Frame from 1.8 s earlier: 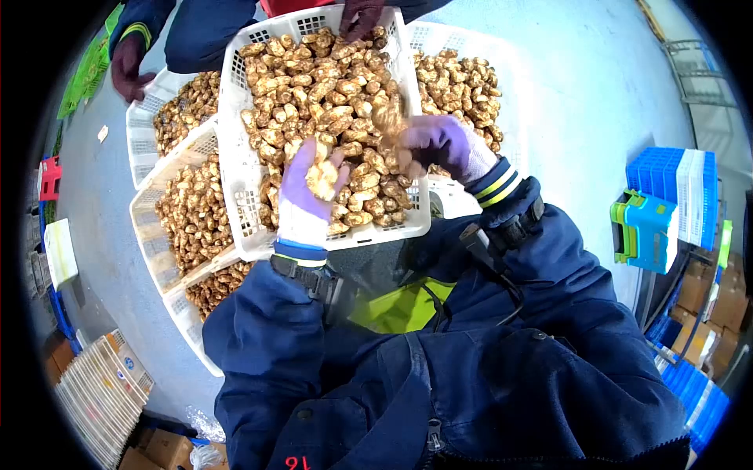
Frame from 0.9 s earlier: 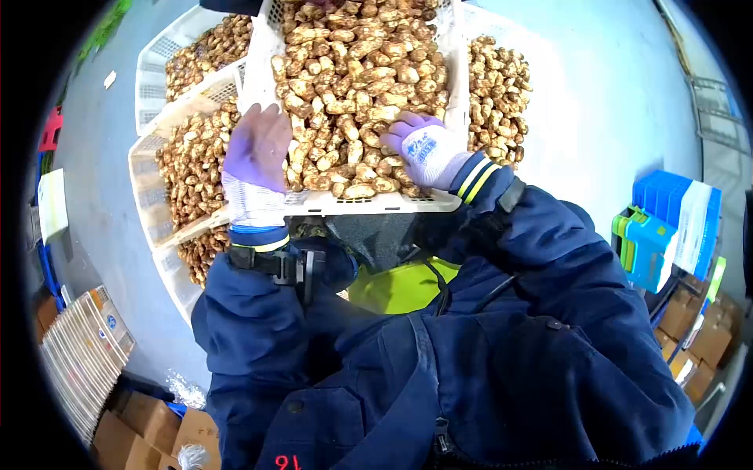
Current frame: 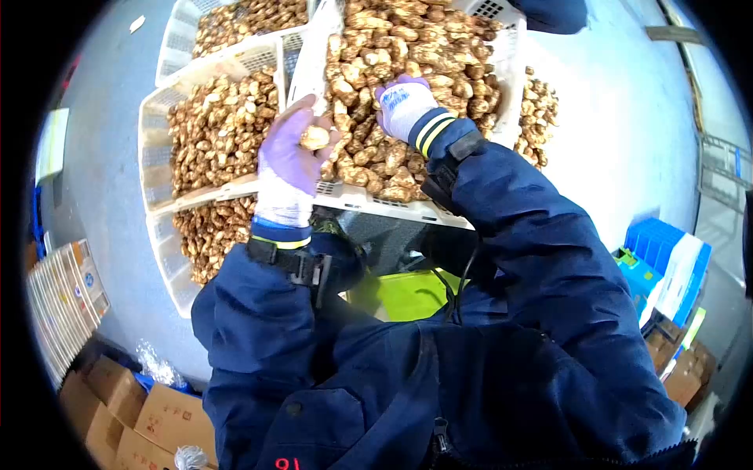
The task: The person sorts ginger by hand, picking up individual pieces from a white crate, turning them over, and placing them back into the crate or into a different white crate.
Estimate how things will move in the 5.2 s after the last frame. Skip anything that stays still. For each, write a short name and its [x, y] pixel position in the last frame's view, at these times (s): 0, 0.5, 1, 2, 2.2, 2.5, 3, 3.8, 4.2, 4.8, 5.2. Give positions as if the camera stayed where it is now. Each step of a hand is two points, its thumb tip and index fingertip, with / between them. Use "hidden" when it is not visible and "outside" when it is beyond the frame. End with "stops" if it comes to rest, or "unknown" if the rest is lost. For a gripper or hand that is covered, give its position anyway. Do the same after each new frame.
small handful of ginger pieces: [314, 137] [343, 143] [300, 118] hidden hidden hidden hidden hidden hidden hidden hidden
handful of large ginger pieces: hidden hidden hidden [389, 152] [432, 223] [384, 194] [390, 218] [392, 245] [403, 252] [401, 191] [406, 153]
left hand: [305, 117]/[315, 101] [331, 107]/[354, 112] [290, 110]/[307, 98] [403, 164]/[406, 139] [423, 241]/[459, 207] [400, 156]/[414, 149] [386, 208]/[445, 207] [421, 251]/[435, 252] [435, 262]/[444, 262] [384, 126]/[440, 153] [380, 103]/[424, 108]
right hand: [384, 110]/[383, 98] [389, 112]/[379, 89] [416, 147]/[403, 136] [376, 76]/[367, 65] [350, 138]/[326, 129] [424, 66]/[422, 64] [328, 171]/[308, 156] [343, 139]/[332, 122] [344, 130]/[331, 123] [499, 118]/[457, 113] [503, 119]/[476, 114]

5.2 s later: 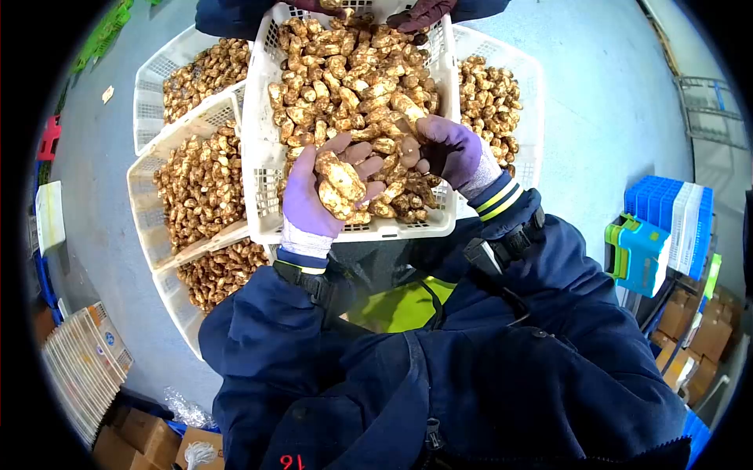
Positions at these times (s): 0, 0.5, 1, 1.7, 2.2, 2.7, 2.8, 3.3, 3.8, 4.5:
handful of large ginger pieces: [340, 184] [478, 140] hidden hidden hidden hidden hidden hidden hidden hidden
long ginger piece: [408, 110] [584, 72] hidden hidden hidden hidden hidden hidden hidden hidden
handful of slim ginger pieces: hidden hidden [375, 155] [280, 158] [308, 177] [331, 193] [330, 186] [320, 189] [152, 287] [314, 186]
left hand: [304, 146]/[348, 138] [473, 126]/[452, 99] [361, 141]/[386, 130] [261, 149]/[280, 127] [314, 182]/[321, 170] [325, 183]/[336, 170] [320, 183]/[335, 167] [306, 183]/[317, 168] [169, 277]/[162, 250] [303, 174]/[309, 147]
right hand: [428, 124]/[404, 127] [598, 85]/[566, 58] [446, 123]/[428, 106] [445, 123]/[444, 119] [368, 144]/[369, 121] [350, 180]/[353, 163] [378, 111]/[368, 94] [435, 122]/[433, 107] [376, 115]/[385, 104] [359, 84]/[362, 72]

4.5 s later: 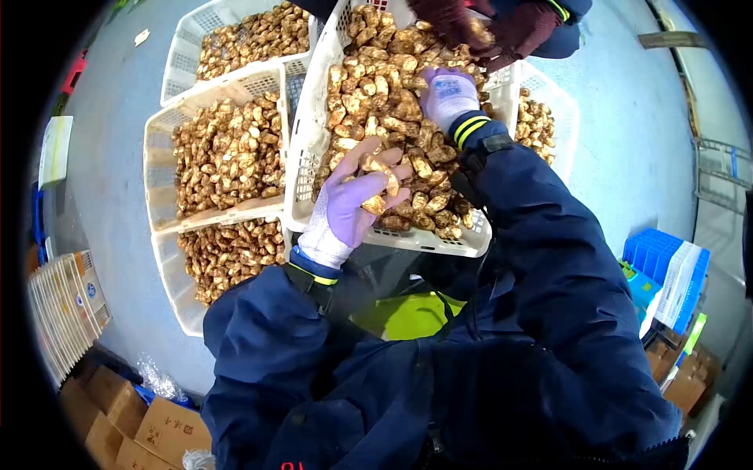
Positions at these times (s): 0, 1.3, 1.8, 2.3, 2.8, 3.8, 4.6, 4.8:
handful of slim ginger pieces: [379, 186] [381, 198] [382, 207] [381, 218] [381, 211] hidden hidden hidden
curved ginger piece: hidden hidden hidden [448, 157] [411, 160] hidden hidden hidden
handful of ginger pieces: hidden hidden hidden hidden hidden hidden [412, 123] [413, 168]
left hand: [375, 171]/[378, 143] [389, 185]/[393, 164] [387, 181]/[401, 173] [379, 175]/[403, 176] [382, 166]/[401, 168] [204, 168]/[261, 133] [369, 173]/[380, 160] [393, 171]/[403, 152]
right hand: [425, 91]/[429, 80] [408, 200]/[412, 184] [404, 107]/[413, 94] [466, 141]/[437, 121] [433, 158]/[418, 135] [463, 142]/[452, 120] [425, 140]/[416, 127] [427, 202]/[414, 196]

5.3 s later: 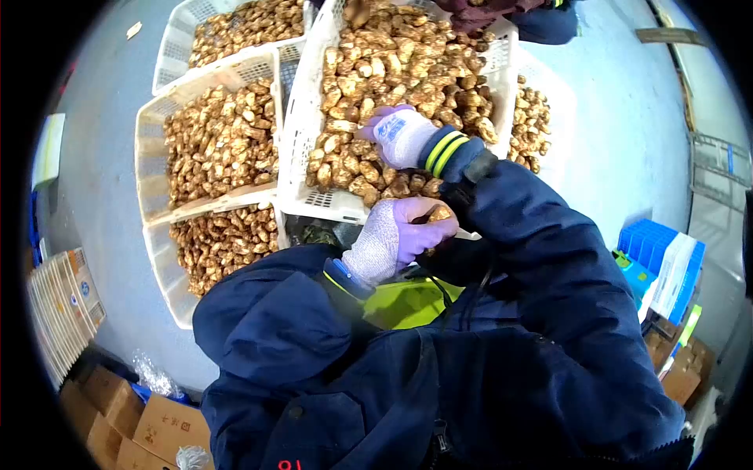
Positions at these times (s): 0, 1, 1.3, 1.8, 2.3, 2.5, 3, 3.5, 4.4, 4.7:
handful of ginger pieces: [439, 215] [387, 192] [356, 192] [416, 201] [413, 224] [397, 223] [365, 200] [371, 195] [363, 191] [379, 190]
thick ginger piece: hidden hidden hidden hidden hidden hidden hidden hidden [367, 80] [413, 129]
left hand: [452, 226]/[449, 227] [410, 198]/[417, 198] [348, 155]/[349, 130] [421, 196]/[426, 166] [429, 228]/[444, 228] [417, 196]/[433, 186] [362, 154]/[375, 148] [373, 155]/[375, 143] [360, 147]/[371, 141] [363, 126]/[401, 135]
right hand: [383, 148]/[363, 136] [375, 125]/[371, 113] [421, 90]/[434, 84] [380, 111]/[354, 95] [383, 128]/[370, 119] [396, 77]/[373, 52] [418, 94]/[433, 86] [356, 102]/[348, 74] [376, 86]/[381, 83] [432, 145]/[422, 113]

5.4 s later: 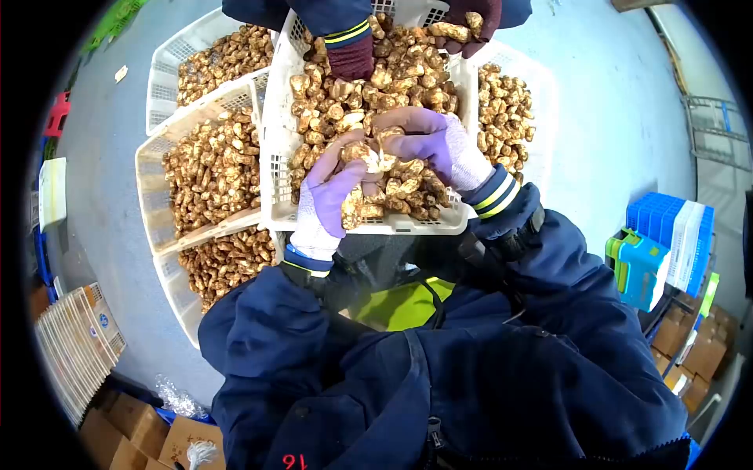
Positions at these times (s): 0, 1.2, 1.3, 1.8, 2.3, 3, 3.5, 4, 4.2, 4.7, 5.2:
handful of ginger pieces: [353, 207] [365, 213] [368, 213] [362, 241] [389, 231] [369, 217] [353, 206] [350, 207] [344, 214] [321, 194] [326, 195]
thick ginger piece: [382, 147] [390, 132] [391, 132] [393, 155] [395, 174] [409, 137] [393, 161] [373, 167] [376, 170] [331, 134] [340, 133]
left hand: [359, 170]/[362, 138] [373, 165]/[378, 146] [376, 171]/[383, 156] [395, 189]/[396, 186] [392, 210]/[392, 213] [402, 279]/[395, 268] [313, 150]/[365, 144] [301, 151]/[368, 146] [296, 156]/[366, 146] [275, 160]/[307, 124] [282, 151]/[321, 120]
right hand: [389, 144]/[379, 125] [391, 137]/[386, 116] [387, 140]/[384, 117] [393, 164]/[381, 142] [393, 183]/[383, 163] [436, 132]/[398, 104] [401, 140]/[381, 124] [388, 158]/[360, 138] [394, 159]/[358, 148] [368, 192]/[365, 176] [372, 138]/[363, 99]

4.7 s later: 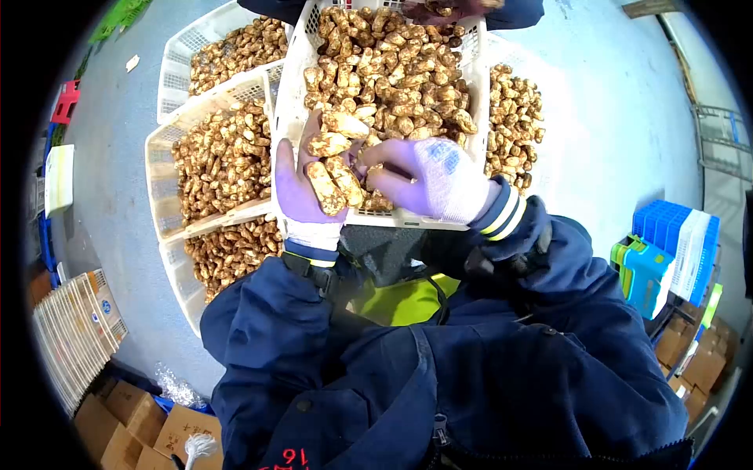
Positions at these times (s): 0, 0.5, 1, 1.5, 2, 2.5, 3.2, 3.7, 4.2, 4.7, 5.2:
handful of ginger pieces: [333, 182] [338, 184] [350, 199] [369, 165] [362, 148] [371, 190] [173, 211] hidden hidden hidden hidden
thick ginger piece: [345, 123] [354, 122] [394, 126] [384, 136] [419, 125] hidden hidden hidden hidden hidden hidden
stubby ginger piece: hidden hidden hidden hidden hidden hidden hidden hidden [411, 128] [535, 99] hidden
left hand: [289, 147]/[322, 113] [296, 138]/[335, 110] [351, 155]/[372, 125] [354, 139]/[368, 122] [348, 147]/[355, 126] [354, 150]/[377, 160] [190, 208]/[185, 193] [342, 158]/[357, 146] [337, 160]/[345, 151] [366, 156]/[361, 141] [377, 167]/[385, 156]
right hand: [380, 180]/[377, 166] [386, 127]/[378, 89] [409, 116]/[391, 114] [386, 151]/[376, 118] [421, 127]/[410, 108] [397, 172]/[387, 132] [416, 125]/[411, 109] [404, 128]/[399, 106] [416, 144]/[414, 141] [542, 108]/[510, 97] [451, 173]/[451, 150]

